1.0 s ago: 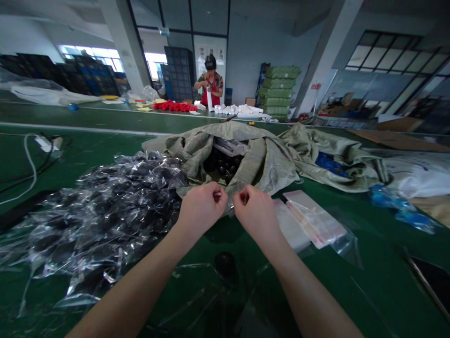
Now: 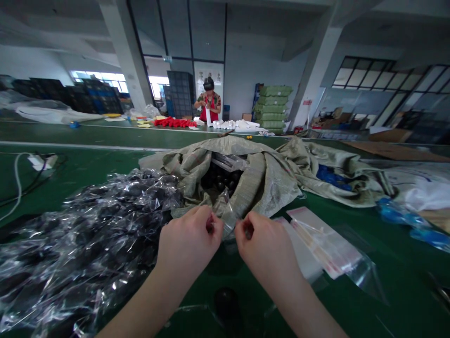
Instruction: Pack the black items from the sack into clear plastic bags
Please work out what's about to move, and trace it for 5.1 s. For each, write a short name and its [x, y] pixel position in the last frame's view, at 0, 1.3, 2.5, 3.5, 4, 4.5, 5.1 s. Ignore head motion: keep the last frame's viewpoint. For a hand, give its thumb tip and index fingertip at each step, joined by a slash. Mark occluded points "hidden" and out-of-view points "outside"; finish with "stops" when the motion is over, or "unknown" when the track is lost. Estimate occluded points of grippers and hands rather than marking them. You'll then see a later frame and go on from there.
black rounded plastic item: [226, 302] [215, 227] [198, 224] [199, 229] [200, 230] [201, 226] [200, 230]
small clear plastic bag: [228, 212] [210, 201] [192, 210] [195, 212] [192, 212] [194, 208] [196, 208]
left hand: [211, 217]/[205, 229] [201, 195]/[200, 206] [188, 189]/[192, 203] [193, 191]/[196, 204] unknown
right hand: [241, 222]/[244, 233] [217, 227]/[216, 224] [208, 236]/[202, 234] [210, 241]/[204, 239] [212, 241]/[211, 244] [193, 322]/[209, 327] [205, 229]/[202, 240]

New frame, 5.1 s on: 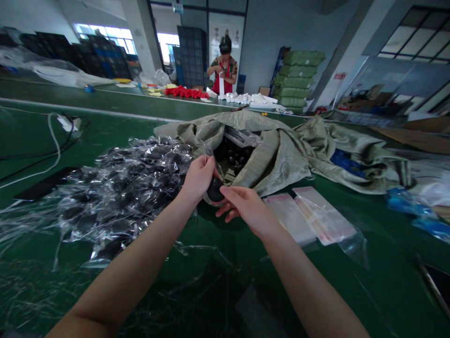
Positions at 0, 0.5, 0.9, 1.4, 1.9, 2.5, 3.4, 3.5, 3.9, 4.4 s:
black rounded plastic item: [215, 191] [221, 181] [218, 183] [222, 186] [217, 182] [226, 187] [239, 179] stops
small clear plastic bag: [212, 172] [213, 172] [214, 172] [218, 177] [215, 169] [222, 175] [231, 172] stops
right hand: [221, 187]/[217, 197] [219, 195]/[227, 185] [222, 191]/[224, 182] [229, 191]/[223, 193] [227, 212]/[235, 220] [227, 191]/[231, 185] [236, 187]/[243, 176] [237, 187]/[244, 176] [238, 183]/[247, 174] [238, 185]/[240, 173]

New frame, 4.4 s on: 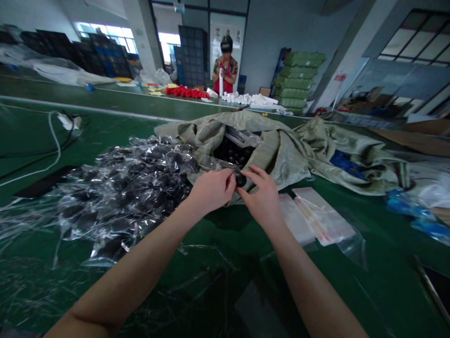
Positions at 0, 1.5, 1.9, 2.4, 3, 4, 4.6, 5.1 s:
black rounded plastic item: [240, 179] [247, 185] [250, 196] [254, 204] [256, 217] [241, 231] [247, 228] [249, 221]
small clear plastic bag: [230, 171] [247, 182] [252, 191] [257, 200] [263, 207] [246, 230] [249, 225] [249, 221]
left hand: [234, 178]/[230, 185] [239, 180]/[235, 190] [243, 185]/[237, 193] [244, 196]/[241, 202] [247, 197]/[244, 210] [233, 226]/[225, 244] [238, 220]/[230, 238] [239, 217]/[232, 232]
right hand: [238, 185]/[241, 173] [261, 175]/[263, 164] [265, 184]/[264, 175] [273, 192]/[270, 184] [281, 196]/[277, 186] [268, 232]/[265, 222] [266, 226]/[263, 222] [261, 211]/[266, 221]

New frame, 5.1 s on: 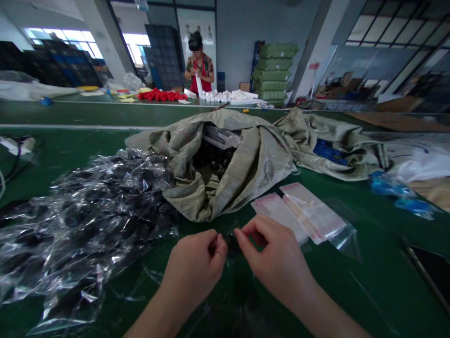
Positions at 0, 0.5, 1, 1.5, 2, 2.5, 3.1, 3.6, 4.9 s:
black rounded plastic item: [230, 244] [229, 230] [237, 237] [243, 230] [248, 234] [245, 235] [250, 237] [250, 235] [250, 230]
small clear plastic bag: [230, 244] [230, 230] [236, 233] [244, 227] [247, 232] [244, 233] [250, 236] [250, 234] [250, 226]
left hand: [219, 239]/[212, 260] [227, 214]/[219, 213] [235, 206]/[232, 208] [235, 212]/[230, 214] [237, 213]/[236, 218] [238, 208]/[232, 205] [258, 218]/[252, 214] [251, 214]/[249, 212] [233, 200]/[231, 199]
right hand: [242, 231]/[248, 243] [230, 208]/[235, 211] [237, 230]/[243, 229] [259, 220]/[260, 225] [262, 215]/[258, 220] [260, 217]/[256, 218] [261, 218]/[255, 217] [260, 219]/[255, 219] [264, 211]/[261, 211]

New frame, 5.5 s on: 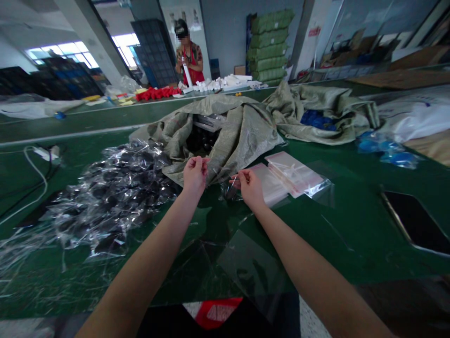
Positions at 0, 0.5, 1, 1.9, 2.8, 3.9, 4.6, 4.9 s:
thin peel-off adhesive liner strip: [210, 170] [199, 171] hidden hidden hidden hidden hidden hidden
left hand: [203, 154]/[201, 162] [188, 151]/[188, 158] [218, 179]/[212, 178] unknown
right hand: [239, 171]/[239, 174] [246, 169]/[246, 172] [245, 170]/[245, 171] [238, 179]/[239, 179] [236, 184]/[237, 180] [241, 185]/[237, 183] stops

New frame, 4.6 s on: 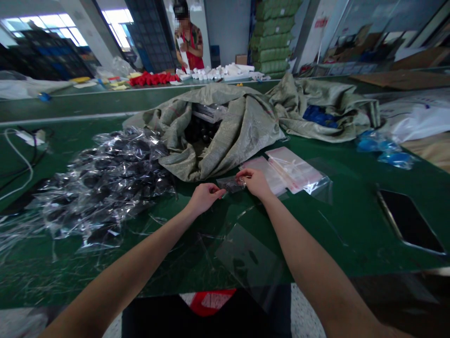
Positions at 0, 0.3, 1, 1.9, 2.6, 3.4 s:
black rounded plastic item: [236, 187] [234, 185] [224, 176] [225, 174] hidden hidden
small clear plastic bag: [231, 186] [232, 184] [223, 175] [224, 174] hidden hidden
left hand: [225, 191]/[221, 196] [226, 188]/[223, 192] [218, 179]/[214, 183] [218, 172]/[218, 179] unknown
right hand: [240, 179]/[237, 177] [239, 179]/[237, 176] [234, 174]/[235, 177] [232, 173]/[235, 172] [230, 173]/[230, 174] [251, 178]/[254, 177]

